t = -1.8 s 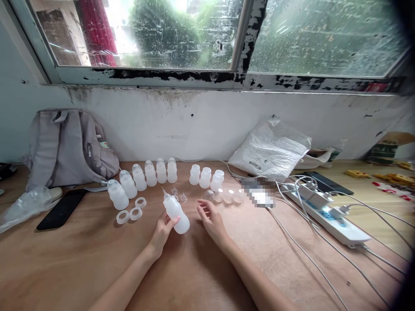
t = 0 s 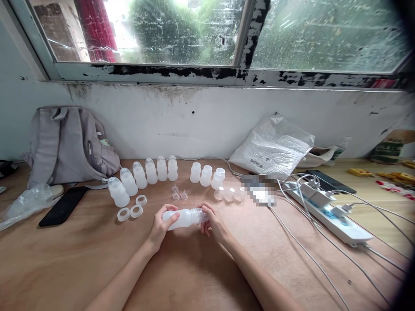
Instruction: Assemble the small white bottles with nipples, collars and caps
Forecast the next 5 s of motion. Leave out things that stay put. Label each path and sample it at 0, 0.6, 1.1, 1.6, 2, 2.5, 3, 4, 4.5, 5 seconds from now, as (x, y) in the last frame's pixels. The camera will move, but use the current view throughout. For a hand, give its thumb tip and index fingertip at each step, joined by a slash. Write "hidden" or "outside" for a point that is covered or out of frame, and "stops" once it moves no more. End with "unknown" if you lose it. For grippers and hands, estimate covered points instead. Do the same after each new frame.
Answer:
white bottle with nipple and collar: (182, 219) (182, 228) (185, 232) (183, 225) (186, 205) (187, 175) (182, 172) stops
clear dome cap: (202, 215) (202, 226) (203, 230) (200, 223) (202, 202) (194, 169) (184, 160) stops
white collar ring: (141, 200) (141, 200) (141, 200) (141, 200) (141, 200) (141, 200) (139, 201) (169, 208) (179, 212) (181, 212)
clear silicone nipple: (184, 195) (184, 195) (184, 195) (184, 195) (184, 195) (184, 195) (184, 195) (182, 198) (182, 212) (183, 211)
left hand: (179, 214)/(177, 211) (176, 214)/(173, 222) (177, 218)/(174, 227) (176, 214)/(176, 221) (171, 209)/(169, 200) (158, 208)/(153, 197) (159, 207)/(153, 196) (170, 212)/(169, 201) (180, 215)/(180, 204) (182, 215)/(183, 205)
right hand: (202, 207)/(199, 212) (208, 218)/(201, 226) (208, 221)/(201, 229) (204, 213)/(200, 219) (207, 200)/(206, 196) (192, 171)/(191, 164) (183, 163)/(183, 157) (184, 201)/(184, 197) (186, 216)/(185, 212) (187, 217)/(185, 210)

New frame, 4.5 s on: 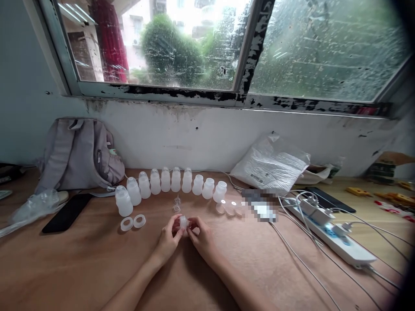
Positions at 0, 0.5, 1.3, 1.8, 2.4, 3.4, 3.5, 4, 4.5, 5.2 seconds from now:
white collar ring: (182, 223) (185, 223) (186, 227) (185, 230) (185, 231) (184, 227) (184, 227) (184, 228) stops
clear silicone nipple: (185, 223) (186, 222) (186, 229) (185, 232) (186, 234) (185, 228) (184, 228) (184, 230) stops
left hand: (183, 227)/(183, 215) (185, 226)/(186, 217) (185, 226)/(186, 223) (183, 228)/(185, 228) (185, 228)/(186, 232) (183, 231)/(184, 225) (183, 231)/(184, 225) (183, 231)/(183, 226) stops

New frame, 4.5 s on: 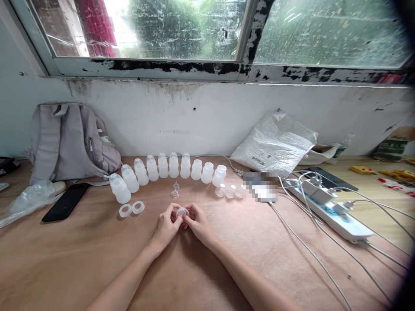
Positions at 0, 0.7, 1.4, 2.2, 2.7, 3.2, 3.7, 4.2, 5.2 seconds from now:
white collar ring: (182, 213) (184, 215) (183, 215) (179, 212) (185, 213) (179, 212) (173, 211) (174, 204) (174, 201)
clear silicone nipple: (183, 213) (184, 216) (183, 217) (180, 214) (188, 212) (184, 209) (173, 210) (174, 203) (170, 206)
small white bottle: (196, 169) (196, 169) (196, 169) (196, 169) (196, 169) (196, 169) (196, 169) (194, 173) (192, 231)
left hand: (181, 216)/(182, 211) (182, 211)/(183, 213) (181, 212)/(181, 214) (178, 212)/(178, 209) (184, 218)/(184, 205) (185, 214)/(185, 205) (177, 211)/(178, 205) (173, 204)/(173, 200) (173, 205)/(169, 203)
right hand: (182, 214)/(184, 212) (183, 213)/(185, 214) (183, 213)/(183, 214) (184, 214)/(183, 205) (190, 205)/(191, 209) (189, 206)/(188, 210) (195, 187)/(196, 173) (196, 172)/(195, 171) (191, 208)/(195, 204)

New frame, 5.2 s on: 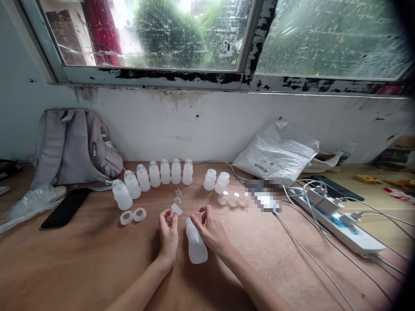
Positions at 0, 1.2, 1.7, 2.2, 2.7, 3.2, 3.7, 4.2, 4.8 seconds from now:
white collar ring: (176, 209) (174, 214) (176, 214) (179, 212) (176, 217) (171, 226) (170, 223) (174, 208) (180, 203)
clear silicone nipple: (173, 214) hidden hidden hidden (167, 211) (163, 218) (164, 217) (171, 201) (181, 196)
small white bottle: (196, 242) (188, 223) (190, 223) (192, 225) (188, 226) (182, 234) (187, 240) (180, 228) (178, 224)
left hand: (176, 214)/(172, 211) (175, 210)/(173, 216) (172, 211)/(172, 205) (178, 212)/(177, 207) (175, 210)/(180, 206) (177, 218)/(176, 216) (179, 216)/(178, 218) (182, 216)/(184, 211) (176, 211)/(182, 214)
right hand: (194, 218)/(198, 213) (190, 230)/(186, 212) (189, 228)/(190, 215) (188, 225)/(191, 221) (185, 229)/(186, 220) (178, 241)/(182, 229) (183, 234)/(186, 230) (188, 225)/(183, 219) (225, 201)/(228, 193)

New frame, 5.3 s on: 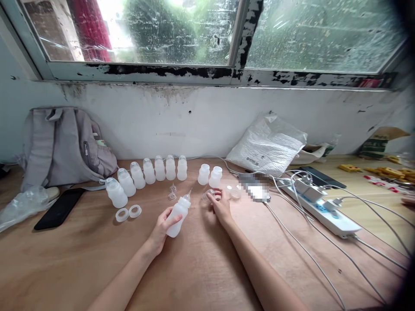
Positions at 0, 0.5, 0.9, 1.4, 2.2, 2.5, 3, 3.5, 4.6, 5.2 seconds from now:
white collar ring: (184, 203) (191, 209) (190, 207) (189, 211) (193, 229) (193, 230) (193, 229) (181, 210) (196, 179) (193, 164)
clear silicone nipple: (188, 196) (196, 205) (195, 204) hidden hidden hidden hidden hidden hidden hidden
small white bottle: (176, 220) (179, 223) (177, 220) (174, 219) (176, 229) (178, 230) (177, 229) (166, 214) (188, 187) (191, 173)
clear dome cap: (207, 200) (201, 197) (196, 204) (196, 209) (202, 229) (202, 229) (200, 230) (188, 208) (200, 175) (193, 159)
left hand: (181, 214)/(182, 210) (178, 211)/(182, 211) (177, 209)/(178, 210) (175, 209)/(175, 212) (172, 210)/(177, 221) (171, 211)/(177, 222) (170, 210)/(175, 216) (157, 202)/(160, 205) (165, 206)/(167, 201) (146, 211)/(147, 204)
right hand: (210, 193)/(213, 189) (208, 194)/(205, 191) (200, 200)/(199, 199) (199, 200)/(194, 204) (198, 201)/(189, 220) (197, 201)/(191, 220) (195, 202)/(192, 220) (195, 203)/(192, 206) (197, 179)/(198, 171) (193, 161)/(194, 154)

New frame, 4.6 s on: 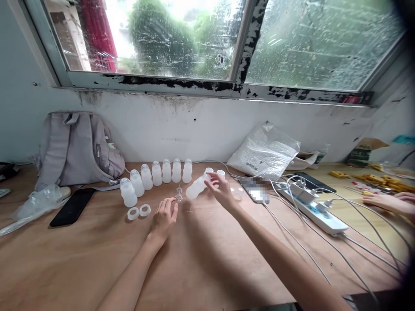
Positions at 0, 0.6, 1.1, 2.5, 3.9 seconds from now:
white collar ring: (203, 181) (198, 168) stops
small white bottle: (196, 188) (197, 176) stops
clear dome cap: (207, 177) (199, 163) stops
white collar ring: (145, 210) (144, 209) (166, 209) (183, 212) (187, 211)
clear silicone nipple: (179, 197) (179, 197) (179, 197) (185, 211) (186, 213)
left hand: (176, 205)/(177, 200) (156, 210)/(156, 203) (172, 210)/(169, 200) (186, 217)/(185, 209) (186, 214)/(185, 211)
right hand: (205, 181)/(205, 174) (199, 165)/(199, 158) (183, 196)/(182, 193) (189, 213)/(184, 212) (189, 215)/(189, 211)

